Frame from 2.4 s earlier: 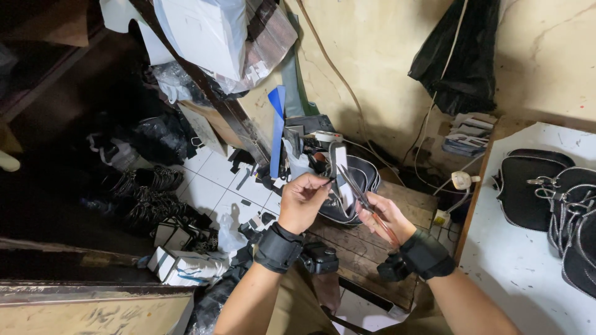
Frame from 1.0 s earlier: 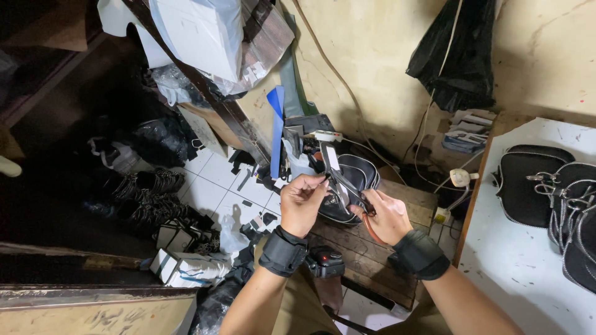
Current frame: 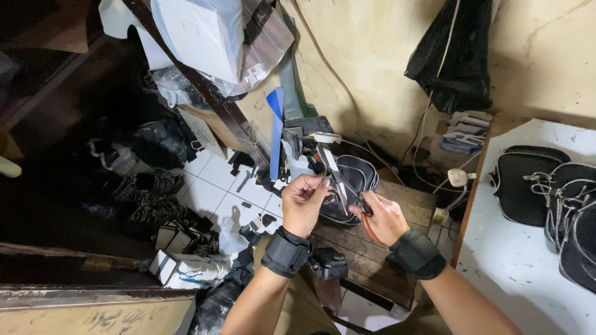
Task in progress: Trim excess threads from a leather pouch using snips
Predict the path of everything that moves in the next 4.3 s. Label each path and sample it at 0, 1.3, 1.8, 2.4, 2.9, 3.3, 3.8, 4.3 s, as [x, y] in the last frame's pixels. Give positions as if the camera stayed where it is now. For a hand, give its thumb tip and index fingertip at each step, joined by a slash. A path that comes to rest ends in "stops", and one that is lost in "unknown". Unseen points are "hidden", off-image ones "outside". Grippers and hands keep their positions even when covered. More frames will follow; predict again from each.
orange-handled scissors: [355, 196] [410, 179] [383, 197] [371, 205] [372, 205] [374, 200] [378, 196] [372, 200]
black leather pouch panel with white backing: [332, 178] [365, 198] [352, 202] [353, 208] [350, 210] [352, 213] stops
left hand: [328, 183]/[326, 180] [342, 210]/[339, 197] [335, 204]/[332, 198] [344, 212]/[343, 203] [342, 208]/[340, 201] [345, 213]/[344, 203] stops
right hand: [353, 209]/[362, 201] [389, 175]/[400, 177] [359, 199]/[371, 190] [355, 202]/[365, 197] [356, 206]/[365, 201] [353, 205]/[364, 198] stops

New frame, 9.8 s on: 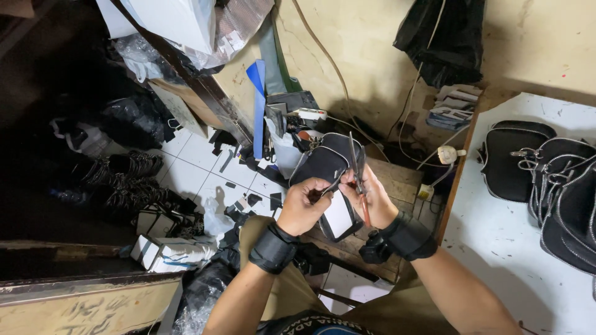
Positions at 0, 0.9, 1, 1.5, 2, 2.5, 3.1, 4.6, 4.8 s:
orange-handled scissors: [359, 183] [355, 186] [354, 186] [356, 185] [358, 182] [340, 188] [342, 185] [343, 189] [348, 186]
black leather pouch panel with white backing: [337, 207] [334, 208] [334, 209] [337, 207] [324, 185] [321, 175] stops
left hand: [331, 195]/[332, 187] [329, 196]/[331, 189] [329, 197]/[331, 189] [330, 195]/[332, 188] [304, 178]/[306, 170] [296, 171]/[297, 166] stops

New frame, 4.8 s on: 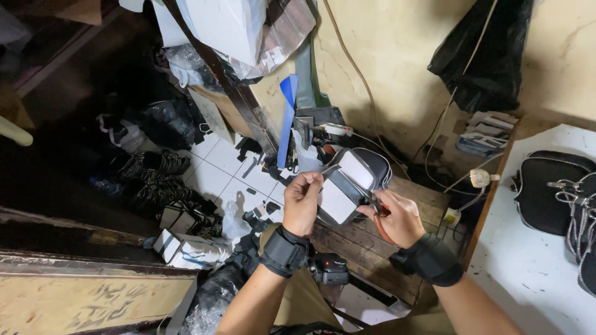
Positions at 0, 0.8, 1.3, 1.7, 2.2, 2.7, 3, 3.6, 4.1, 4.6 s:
orange-handled scissors: [371, 197] [399, 184] [386, 187] [367, 196] [366, 194] [365, 191] [364, 191] [395, 179] [382, 183] [367, 185]
black leather pouch panel with white backing: [346, 187] [353, 196] [343, 199] [335, 193] [339, 196] [341, 193] [342, 192] [345, 195] [342, 206] [392, 184]
left hand: [320, 178]/[323, 176] [330, 185]/[330, 167] [332, 184]/[330, 177] [317, 176]/[316, 173] [326, 181]/[323, 176] [325, 179]/[322, 174] [324, 177]/[321, 174] [320, 181]/[317, 177] [335, 197]/[333, 185] [389, 162]/[398, 155]
right hand: [360, 211]/[372, 199] [375, 193]/[387, 185] [371, 196]/[387, 183] [365, 207]/[374, 193] [360, 205]/[371, 191] [365, 203]/[375, 188] [370, 203]/[374, 188] [378, 189]/[384, 182] [366, 197]/[372, 192] [365, 186]/[364, 182]

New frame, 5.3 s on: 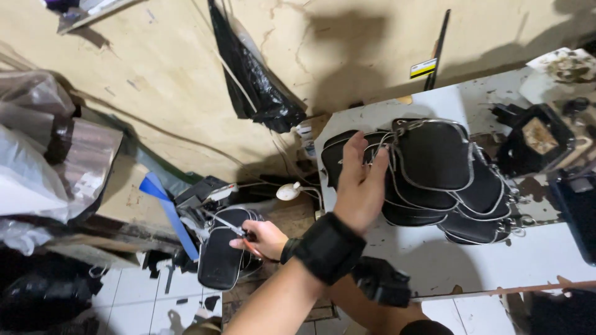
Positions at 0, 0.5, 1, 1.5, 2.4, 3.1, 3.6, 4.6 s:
orange-handled scissors: [244, 234] [274, 201] [272, 200] [272, 201] [270, 207] [252, 227] [252, 232] [251, 233]
black leather pouch panel with white backing: [221, 258] [221, 258] [234, 230] [204, 241] [236, 248] [232, 253] [237, 246] [236, 250]
left hand: [383, 152]/[361, 136] [211, 228]/[212, 219] [262, 257]/[237, 230] [202, 261]/[200, 243] [201, 258]/[200, 246] [214, 246]/[217, 245] [223, 246]/[227, 243] [223, 249]/[226, 247]
right hand: [232, 245]/[244, 237] [263, 213]/[267, 206] [260, 213]/[266, 204] [262, 212]/[266, 204] [257, 220]/[259, 204] [240, 238]/[243, 225] [239, 245]/[245, 234] [239, 249]/[240, 238]

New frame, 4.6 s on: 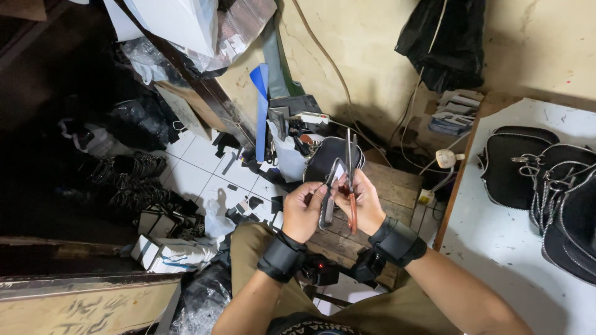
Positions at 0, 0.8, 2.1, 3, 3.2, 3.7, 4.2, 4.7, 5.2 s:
orange-handled scissors: [351, 184] [345, 195] [348, 195] [349, 197] [346, 202] [349, 200] [344, 201] [351, 198] [354, 198]
left hand: [325, 185]/[327, 185] [312, 181]/[316, 181] [321, 181]/[324, 182] [319, 182]/[322, 182] [321, 183]/[324, 184] [316, 181]/[321, 182] [320, 183]/[324, 183] [311, 179]/[317, 179] [314, 189]/[319, 187]
right hand: [331, 192]/[339, 183] [326, 202]/[333, 192] [328, 197]/[337, 190] [329, 196]/[339, 193] [330, 197]/[337, 197] [329, 199]/[338, 193] [330, 196]/[336, 196] [330, 192]/[340, 189] [333, 192]/[345, 191]

